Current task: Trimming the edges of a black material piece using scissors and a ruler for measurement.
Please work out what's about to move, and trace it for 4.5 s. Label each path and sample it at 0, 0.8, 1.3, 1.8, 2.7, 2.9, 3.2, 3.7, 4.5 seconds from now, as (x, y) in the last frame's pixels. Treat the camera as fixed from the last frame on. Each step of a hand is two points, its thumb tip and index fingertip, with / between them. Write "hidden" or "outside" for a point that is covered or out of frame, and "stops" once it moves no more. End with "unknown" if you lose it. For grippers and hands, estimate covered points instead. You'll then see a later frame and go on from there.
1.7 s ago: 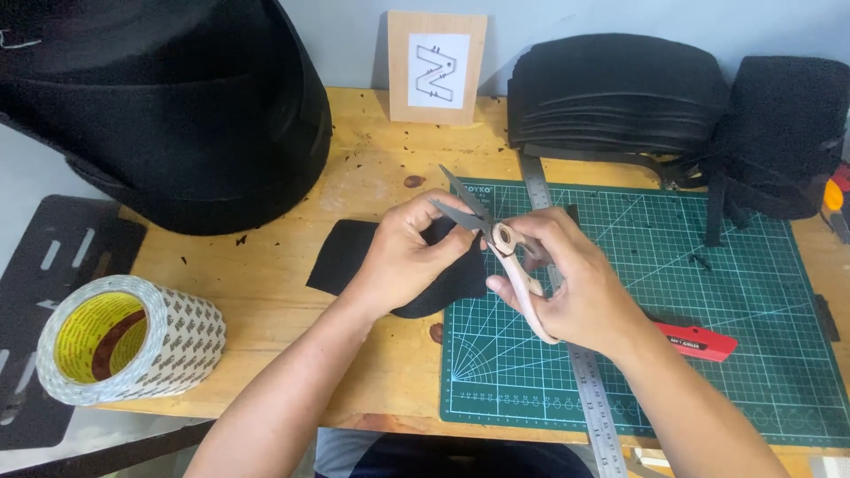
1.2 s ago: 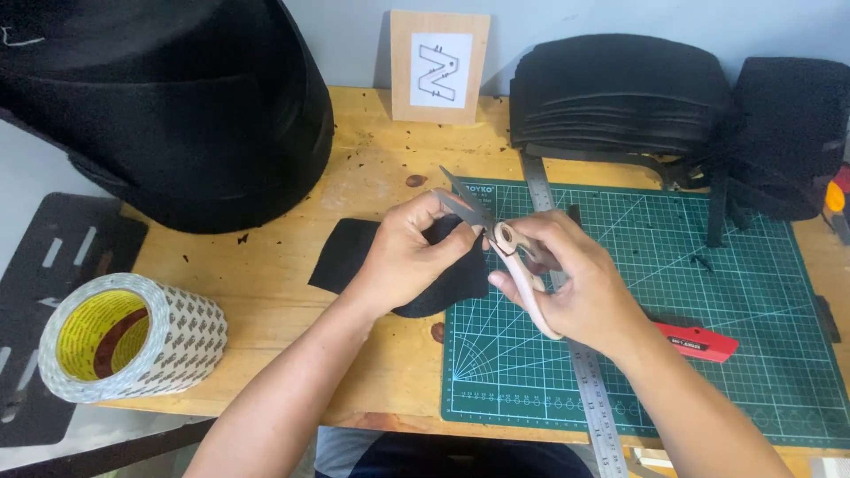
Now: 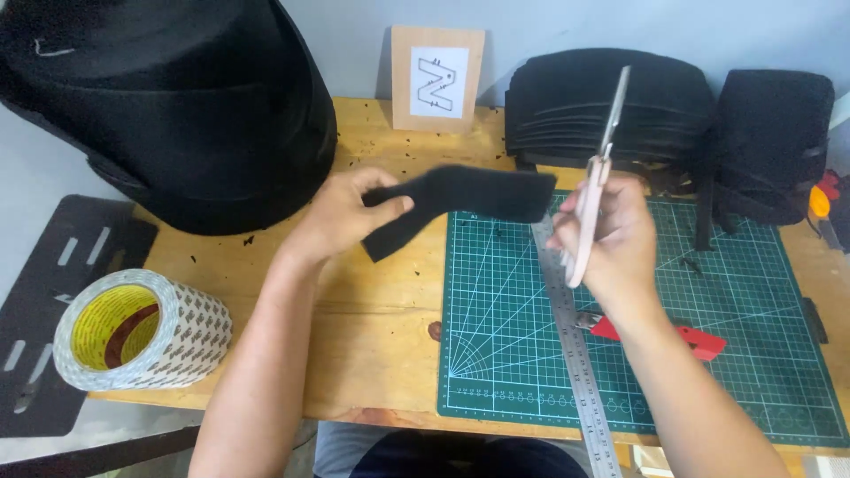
pink-handled scissors: (596, 183) (526, 235) (495, 253) (490, 258) (513, 242) (512, 243) (510, 244) (507, 246) (502, 248)
black fabric piece: (454, 193) (464, 253) (449, 255) (438, 262) (436, 266) (439, 269) (443, 273) (443, 274) (447, 279)
left hand: (408, 208)/(405, 199) (441, 222)/(441, 192) (431, 181)/(431, 162) (432, 181)/(433, 176) (451, 206)/(460, 195) (453, 220)/(463, 200) (459, 227)/(472, 209) (454, 225)/(467, 209) (459, 232)/(470, 220)
right hand: (557, 222)/(579, 190) (507, 257)/(526, 218) (487, 289)/(490, 257) (478, 297)/(483, 269) (505, 269)/(511, 215) (507, 269)/(511, 217) (504, 272)/(508, 222) (504, 266)/(507, 222) (496, 273)/(498, 227)

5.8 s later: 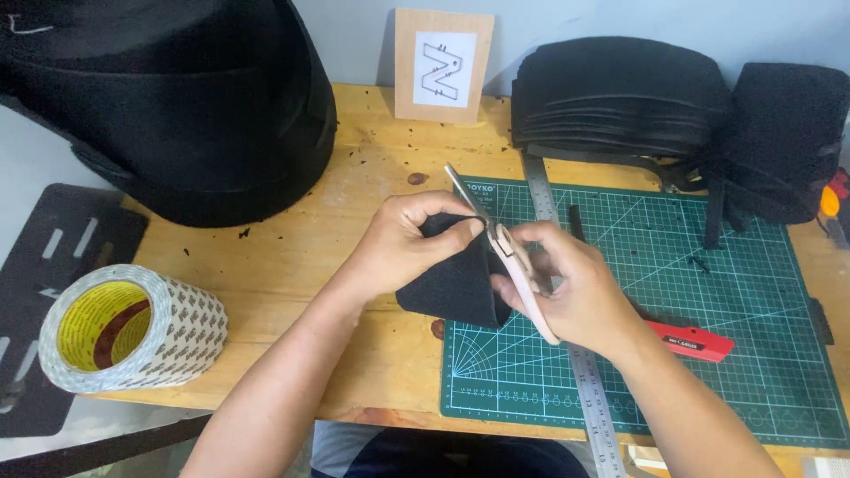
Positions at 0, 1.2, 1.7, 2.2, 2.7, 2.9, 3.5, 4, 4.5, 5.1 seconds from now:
pink-handled scissors: (506, 251) (513, 262) (542, 228) (585, 199) (544, 217) (529, 229) (516, 231) (519, 240) (514, 244) (509, 244)
black fabric piece: (452, 283) (450, 289) (452, 289) (496, 235) (460, 257) (453, 261) (458, 274) stops
left hand: (474, 227)/(486, 221) (480, 237)/(489, 230) (479, 232)/(491, 225) (473, 209)/(460, 185) (470, 209)/(470, 193) (478, 218)/(478, 201) (479, 214)/(484, 205) stops
right hand: (502, 291)/(506, 249) (507, 306)/(502, 261) (512, 270)/(516, 232) (537, 236)/(565, 209) (506, 255)/(527, 222) (499, 268)/(511, 235) (491, 273)/(503, 235) (508, 266)/(519, 219) (501, 271)/(511, 225) (497, 270)/(508, 227)

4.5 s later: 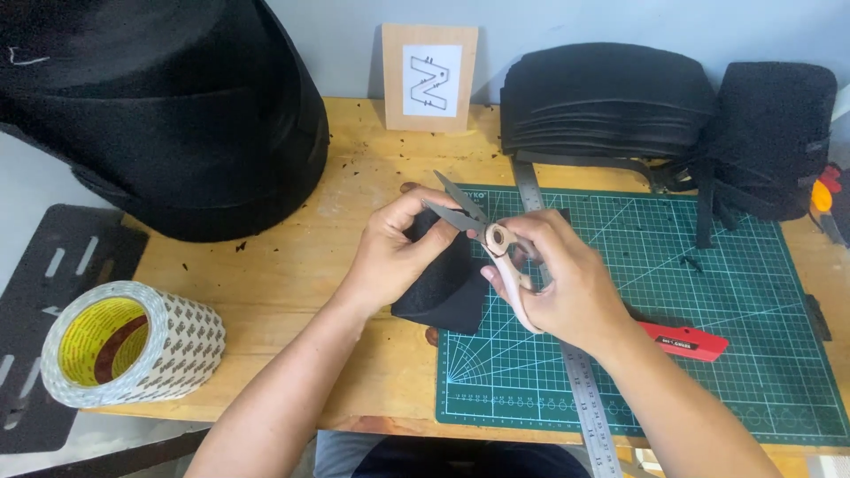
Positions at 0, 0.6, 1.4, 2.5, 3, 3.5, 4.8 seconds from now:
right hand: (490, 275)/(497, 229) (486, 275)/(494, 232) (479, 275)/(492, 234) (483, 287)/(493, 237) (486, 297)/(492, 243) (490, 295)/(493, 261) (499, 282)/(501, 232)

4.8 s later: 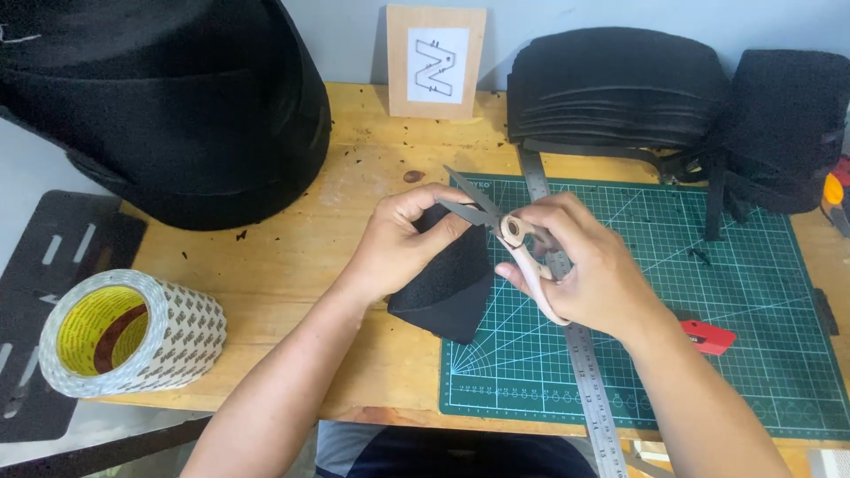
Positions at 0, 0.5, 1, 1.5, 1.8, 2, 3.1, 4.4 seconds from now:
pink-handled scissors: (517, 240) (513, 243) (508, 241) (527, 222) (547, 211) (571, 194) (594, 185) (530, 216)
black fabric piece: (446, 281) (445, 282) (445, 282) (450, 261) (460, 253) (473, 242) (469, 230) (438, 265)
left hand: (471, 216)/(479, 202) (477, 213)/(484, 204) (479, 219)/(487, 210) (454, 181)/(457, 166) (458, 181)/(454, 161) (460, 191)/(457, 159) (440, 190)/(454, 188) (449, 181)/(451, 182)
right hand: (505, 273)/(508, 222) (504, 276)/(509, 228) (499, 280)/(505, 235) (499, 265)/(506, 226) (513, 256)/(521, 219) (528, 230)/(547, 198) (543, 217)/(567, 180) (514, 245)/(528, 190)

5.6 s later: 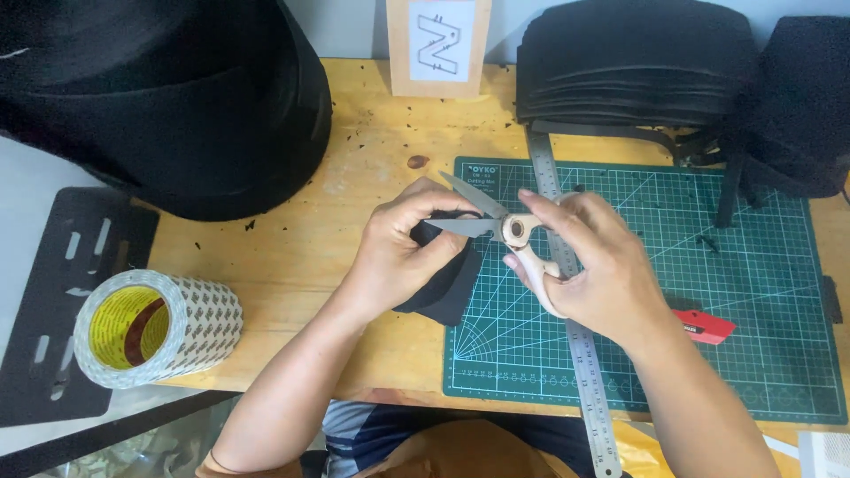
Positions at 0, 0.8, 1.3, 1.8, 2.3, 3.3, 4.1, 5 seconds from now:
right hand: (512, 266)/(525, 198) (507, 269)/(518, 203) (504, 265)/(517, 204) (500, 271)/(512, 208) (496, 274)/(509, 212) (497, 279)/(512, 208) (496, 275)/(514, 207) (494, 271)/(513, 209)

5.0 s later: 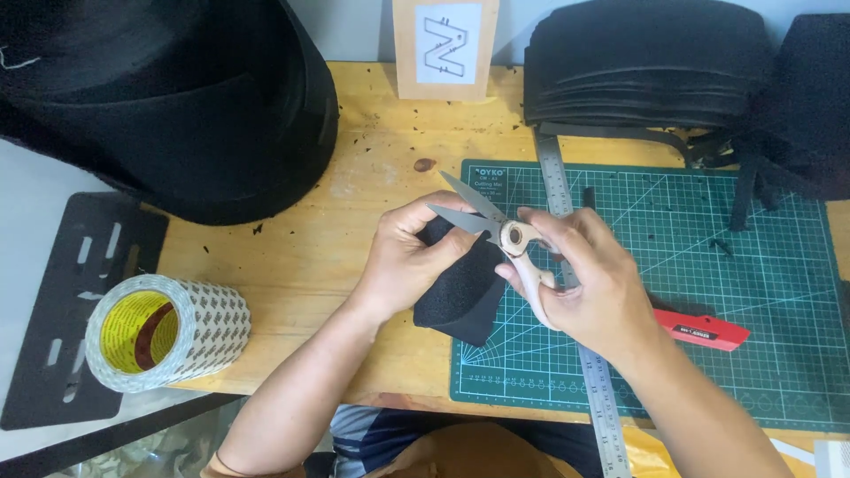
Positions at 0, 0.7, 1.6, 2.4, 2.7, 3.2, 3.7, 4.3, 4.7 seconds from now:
pink-handled scissors: (515, 246) (563, 215) (808, 125) (738, 131) (647, 147) (602, 181) (560, 213) (571, 204) (545, 209)
black fabric piece: (462, 283) (466, 270) (575, 166) (544, 170) (497, 170) (457, 239) (481, 277) (492, 257) (476, 255)
left hand: (475, 227)/(478, 217) (471, 205)/(475, 192) (459, 204)/(457, 184) (440, 189)/(429, 142) (387, 151)/(381, 131) (431, 187)/(419, 173) (497, 240)/(500, 219) (501, 233)/(506, 212) (495, 224)/(500, 209)
right hand: (503, 278)/(523, 215) (521, 257)/(534, 207) (697, 159)/(756, 130) (660, 164)/(715, 136) (600, 189)/(630, 162) (559, 225)/(574, 185) (524, 253)/(538, 213) (530, 233)/(558, 200) (513, 246)/(531, 209)

